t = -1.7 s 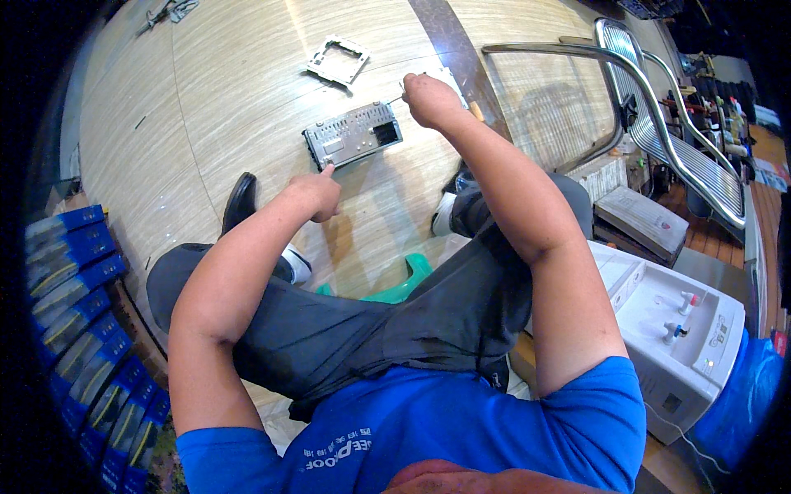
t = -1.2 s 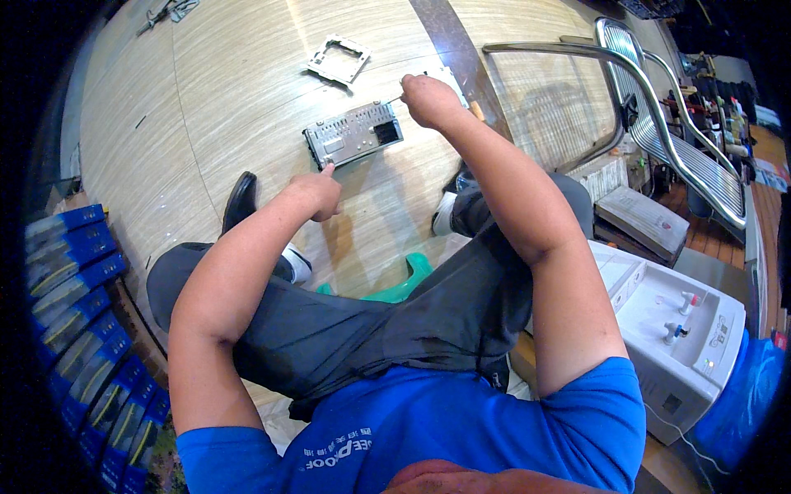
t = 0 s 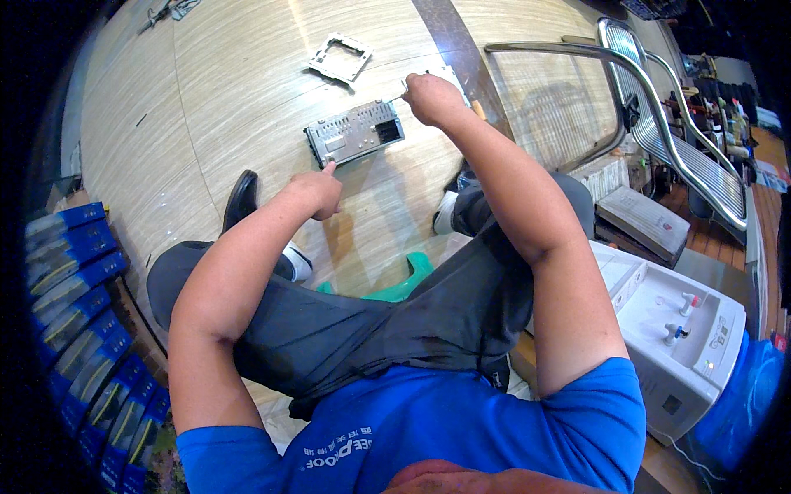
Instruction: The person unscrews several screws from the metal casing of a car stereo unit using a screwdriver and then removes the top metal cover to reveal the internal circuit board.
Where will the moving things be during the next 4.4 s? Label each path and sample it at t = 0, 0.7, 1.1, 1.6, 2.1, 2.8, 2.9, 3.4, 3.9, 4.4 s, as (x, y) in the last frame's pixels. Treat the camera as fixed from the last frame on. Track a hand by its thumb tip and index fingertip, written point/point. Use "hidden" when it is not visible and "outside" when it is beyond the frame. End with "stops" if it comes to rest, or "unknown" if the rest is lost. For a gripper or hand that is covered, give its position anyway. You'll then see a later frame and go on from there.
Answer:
screwdriver: (400, 98) (400, 97) (397, 98) (401, 96) (401, 97) (416, 94) (408, 96) (409, 94) (426, 95) (367, 102)
right hand: (410, 96)/(417, 90) (404, 98)/(414, 89) (404, 99)/(414, 90) (406, 93)/(414, 86) (404, 93)/(413, 84) (419, 93)/(427, 86) (413, 93)/(422, 86) (417, 94)/(427, 91) (440, 92)/(438, 90) (379, 104)/(373, 101)

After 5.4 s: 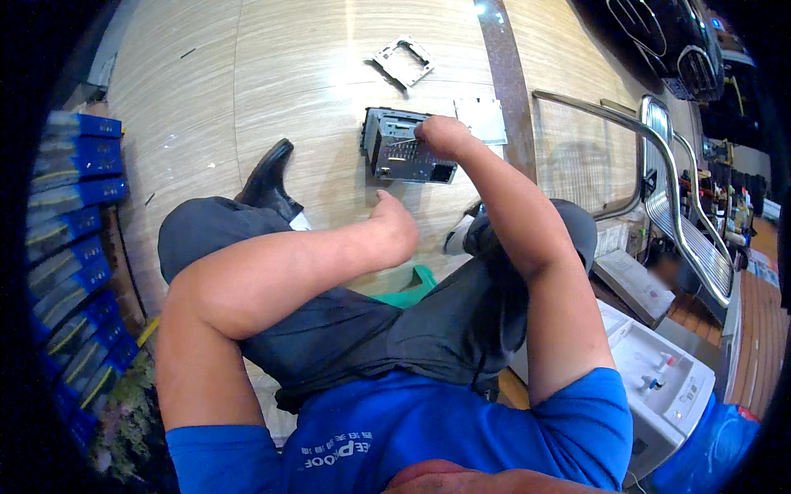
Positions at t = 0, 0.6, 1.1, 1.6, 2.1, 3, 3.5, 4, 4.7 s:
screwdriver: (413, 138) (397, 165) (400, 156) (489, 149) (460, 139) (445, 139) (461, 146) (462, 179) (453, 175)
left hand: (395, 243)/(393, 231) (400, 243)/(399, 231) (393, 220)/(391, 209) (389, 124)/(398, 86) (428, 148)/(450, 117) (393, 124)/(388, 123) (381, 136)/(388, 121) (367, 249)/(377, 225) (366, 243)/(376, 217)
right hand: (424, 147)/(425, 143) (410, 176)/(412, 178) (412, 168)/(409, 165) (494, 159)/(487, 144) (486, 165)/(475, 153) (459, 152)/(462, 144) (480, 165)/(475, 167) (490, 189)/(484, 192) (464, 199)/(457, 198)

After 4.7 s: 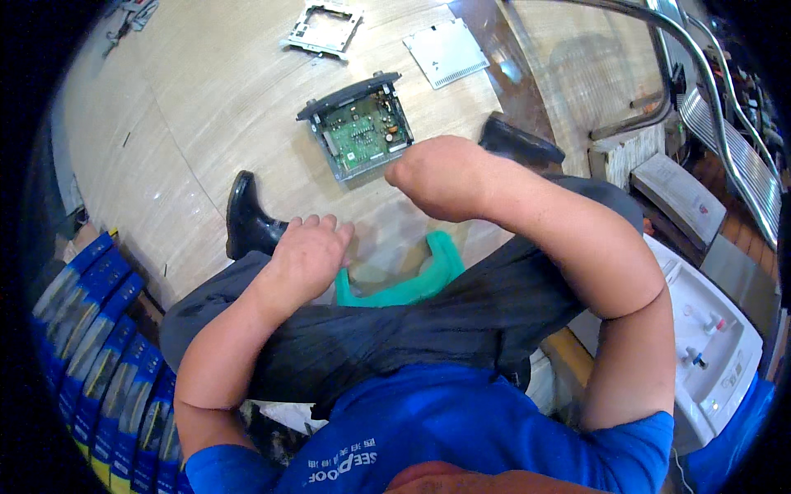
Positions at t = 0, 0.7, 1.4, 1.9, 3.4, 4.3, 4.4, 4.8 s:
screwdriver: (403, 160) (393, 156) (408, 93) (405, 101) (398, 129) (397, 153) stops
left hand: (341, 265)/(342, 232) (342, 260)/(343, 229) (344, 262)/(344, 234) (343, 263)/(344, 235) (347, 263)/(344, 236) (351, 252)/(348, 227) stops
right hand: (425, 187)/(418, 186) (430, 171)/(421, 170) (436, 113)/(425, 99) (432, 122)/(422, 108) (430, 143)/(426, 144) (427, 163)/(426, 162) stops

